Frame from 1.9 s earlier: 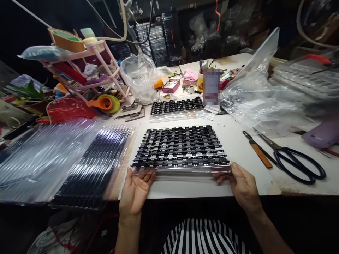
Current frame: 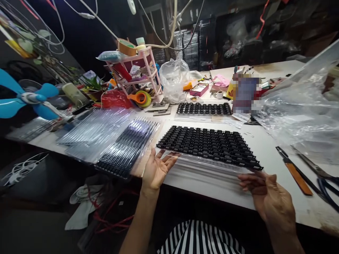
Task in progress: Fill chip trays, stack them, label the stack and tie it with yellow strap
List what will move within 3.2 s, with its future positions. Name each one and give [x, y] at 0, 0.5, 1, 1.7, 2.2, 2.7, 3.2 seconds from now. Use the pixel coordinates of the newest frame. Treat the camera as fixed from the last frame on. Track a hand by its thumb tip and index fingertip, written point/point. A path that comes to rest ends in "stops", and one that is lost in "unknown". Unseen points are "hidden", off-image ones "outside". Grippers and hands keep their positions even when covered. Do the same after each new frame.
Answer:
clear tray filled with black chips: [206, 146] [206, 148] [194, 163] [195, 162] [197, 171] [199, 163] [198, 160]
left hand: [154, 148]/[165, 150] [155, 151]/[164, 150] [162, 167]/[162, 157] [204, 137]/[202, 129] [157, 151]/[157, 146] [161, 142]/[163, 138] [156, 142]/[154, 133]
right hand: [269, 174]/[250, 174] [262, 181]/[249, 185] [240, 190]/[230, 191] [178, 253]/[167, 206] [259, 179]/[254, 168] [250, 156]/[244, 149] [274, 159]/[260, 149]

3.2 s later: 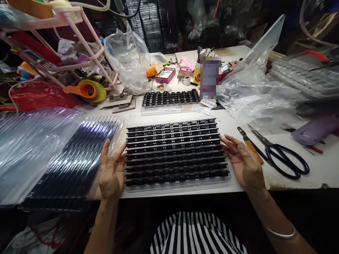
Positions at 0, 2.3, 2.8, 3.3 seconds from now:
clear tray filled with black chips: [175, 154] [181, 133] [174, 157] [175, 158]
black air gun with red trigger: [326, 59] hidden hidden [278, 130]

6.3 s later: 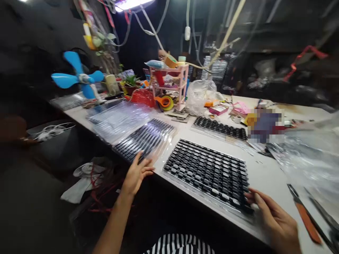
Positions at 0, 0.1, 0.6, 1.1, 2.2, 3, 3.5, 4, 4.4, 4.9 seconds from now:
clear tray filled with black chips: [208, 173] [206, 172] [212, 167] [212, 167] [212, 167] [207, 169] [218, 204] [230, 169] [210, 175] [211, 172]
clear ribbed plastic tray lid: [146, 138] [143, 138] [125, 141] [143, 150] [203, 168] [201, 169] [217, 205] [227, 169] [206, 175] [207, 175]
left hand: [146, 160]/[143, 150] [141, 155]/[138, 149] [167, 152]/[163, 152] [176, 149]/[173, 140] [179, 149]/[180, 143] [190, 157]/[189, 144] [163, 182]/[177, 172] [176, 142]/[177, 146] [180, 152]/[175, 151] [177, 155]/[179, 149]
right hand: [255, 197]/[251, 190] [256, 197]/[251, 189] [242, 207]/[235, 198] [239, 179]/[233, 165] [253, 177]/[249, 168] [233, 170]/[229, 159] unknown

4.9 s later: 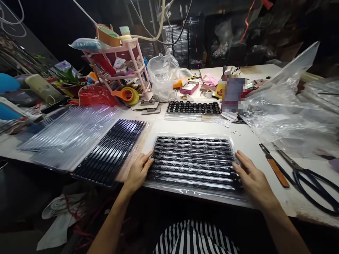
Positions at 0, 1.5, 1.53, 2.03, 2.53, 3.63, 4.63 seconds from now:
clear ribbed plastic tray lid: [193, 162] [241, 102] [240, 102] [219, 127] [195, 165] [193, 159] [192, 160]
left hand: [152, 158]/[154, 149] [161, 137]/[163, 133] [161, 137]/[162, 133] [155, 147]/[152, 134] [146, 170]/[147, 162] [177, 158]/[172, 142] [160, 164]/[158, 148]
right hand: [232, 162]/[233, 152] [308, 136]/[300, 125] [310, 136]/[302, 124] [278, 147]/[276, 130] unknown

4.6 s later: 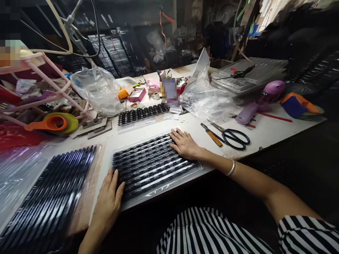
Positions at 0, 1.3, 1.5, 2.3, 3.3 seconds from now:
left hand: [123, 184]/[117, 168] [106, 170]/[107, 180] [119, 167]/[115, 162] [145, 165]/[141, 154] [146, 157]/[134, 150]
right hand: [170, 143]/[169, 132] [177, 142]/[186, 148] [173, 146]/[173, 140] [160, 157]/[154, 146] [155, 155]/[154, 143]

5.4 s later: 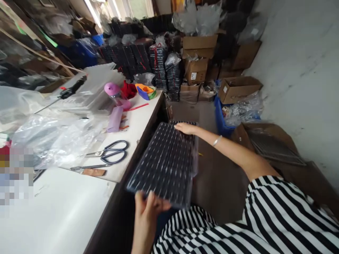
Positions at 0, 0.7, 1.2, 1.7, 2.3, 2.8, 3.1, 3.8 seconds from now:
clear tray filled with black chips: [167, 162] [179, 147] hidden hidden hidden hidden hidden hidden
clear ribbed plastic tray lid: [167, 161] [178, 146] hidden hidden hidden hidden hidden hidden
clear tray filled with black chip strips: hidden hidden hidden hidden hidden outside outside [97, 230]
left hand: [160, 185]/[155, 190] [171, 165]/[175, 166] outside unknown
right hand: [173, 129]/[175, 130] [177, 126]/[179, 123] unknown

